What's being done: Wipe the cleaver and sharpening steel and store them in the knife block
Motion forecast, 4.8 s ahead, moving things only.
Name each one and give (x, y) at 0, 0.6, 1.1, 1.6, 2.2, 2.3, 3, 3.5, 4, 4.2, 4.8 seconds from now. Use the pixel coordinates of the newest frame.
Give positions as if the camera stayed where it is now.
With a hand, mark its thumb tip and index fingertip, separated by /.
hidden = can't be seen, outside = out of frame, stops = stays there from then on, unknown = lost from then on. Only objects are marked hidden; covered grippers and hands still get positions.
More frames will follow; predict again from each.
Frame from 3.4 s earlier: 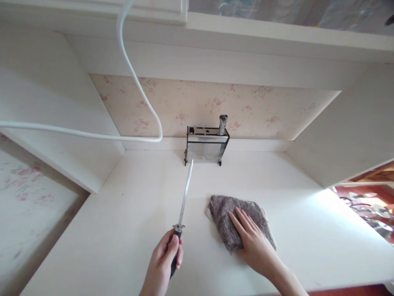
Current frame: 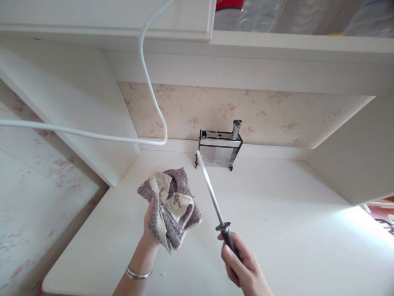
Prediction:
black-handled sharpening steel: (220, 219) (198, 238) (225, 224) (266, 203) (245, 120) (243, 117) (225, 126) (219, 130) stops
gray-brown patterned towel: (171, 207) (189, 209) (183, 195) (177, 226) (180, 243) (179, 244) (180, 239) (179, 239) (180, 240) (191, 241) (211, 235)
left hand: (155, 196)/(169, 189) (183, 197)/(187, 194) (174, 182)/(178, 186) (173, 212)/(179, 208) (176, 234)/(179, 232) (174, 233)/(178, 228) (174, 232)/(177, 232) (172, 232)/(176, 234) (166, 232)/(178, 233) (175, 230)/(194, 230) (184, 211)/(200, 210)
right hand: (223, 244)/(216, 244) (199, 247)/(193, 239) unknown

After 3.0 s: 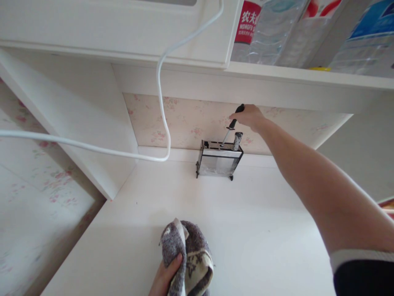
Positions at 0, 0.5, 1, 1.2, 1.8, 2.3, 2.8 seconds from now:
gray-brown patterned towel: (187, 257) (187, 258) (188, 259) (201, 260) (221, 252) (220, 236) (236, 244)
left hand: (180, 250)/(182, 250) (179, 250)/(181, 252) (173, 250)/(184, 251) (183, 248)/(201, 246) (190, 226)/(206, 224) (184, 217)/(199, 214) (214, 226)/(219, 223)

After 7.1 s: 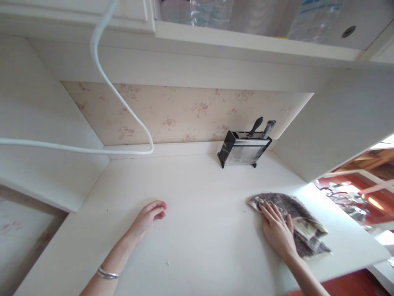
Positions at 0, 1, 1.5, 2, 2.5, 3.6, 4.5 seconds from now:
gray-brown patterned towel: (292, 222) (273, 222) stops
left hand: (165, 208)/(167, 208) (177, 212)/(179, 214) (177, 215)/(177, 215) (177, 216)/(178, 213) (177, 216)/(178, 218) stops
right hand: (265, 218)/(258, 205) (178, 214)/(173, 216) (175, 217)/(171, 217) (177, 217)/(181, 221) stops

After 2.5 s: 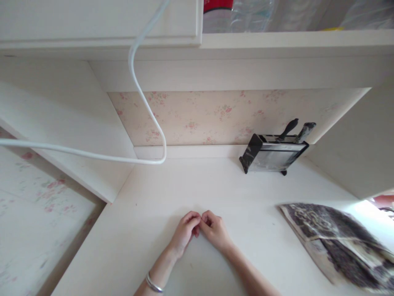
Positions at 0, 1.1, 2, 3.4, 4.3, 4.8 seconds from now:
left hand: (201, 219)/(201, 221) (200, 218)/(201, 221) (201, 218)/(201, 221) (200, 218)/(201, 221) (265, 173)/(260, 162) (273, 159)/(252, 145)

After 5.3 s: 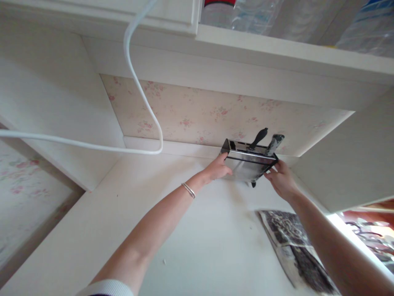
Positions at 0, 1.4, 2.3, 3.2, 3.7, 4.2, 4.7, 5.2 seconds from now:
black-handled sharpening steel: (254, 144) (204, 133) (206, 118) (214, 105) (140, 203) (126, 234) (119, 230) (120, 231)
steel cleaver: (273, 146) (218, 135) (218, 135) (218, 135) (218, 135) (217, 133) (215, 129) (205, 124)
black and silver knife block: (248, 162) (200, 153) stops
left hand: (234, 174)/(238, 157) (179, 154)/(182, 143) (212, 108)/(210, 110) (219, 111)/(216, 105) (140, 220)/(146, 217) (114, 260)/(131, 252) (100, 264)/(122, 248) (95, 261)/(120, 248)
right hand: (265, 173)/(267, 160) (220, 165)/(224, 154) (205, 215)/(201, 215) (205, 217)/(202, 216) (211, 180)/(216, 170) (209, 140)/(215, 139) (215, 114)/(220, 118) (206, 131)/(211, 122)

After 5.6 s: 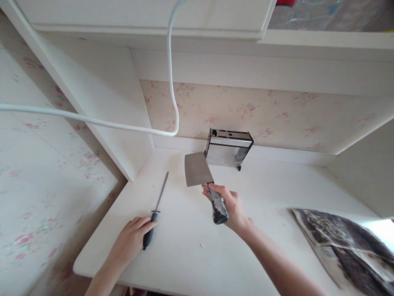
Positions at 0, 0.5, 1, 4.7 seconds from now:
black-handled sharpening steel: (155, 211) (152, 219) stops
steel cleaver: (203, 178) (186, 210) (178, 212) (177, 212)
left hand: (139, 230)/(157, 224) (133, 237)/(151, 233) (134, 238)/(150, 234) (171, 158)/(171, 156)
right hand: (208, 199)/(207, 188) (190, 229)/(181, 223) (184, 236)/(177, 233) (245, 173)/(244, 167)

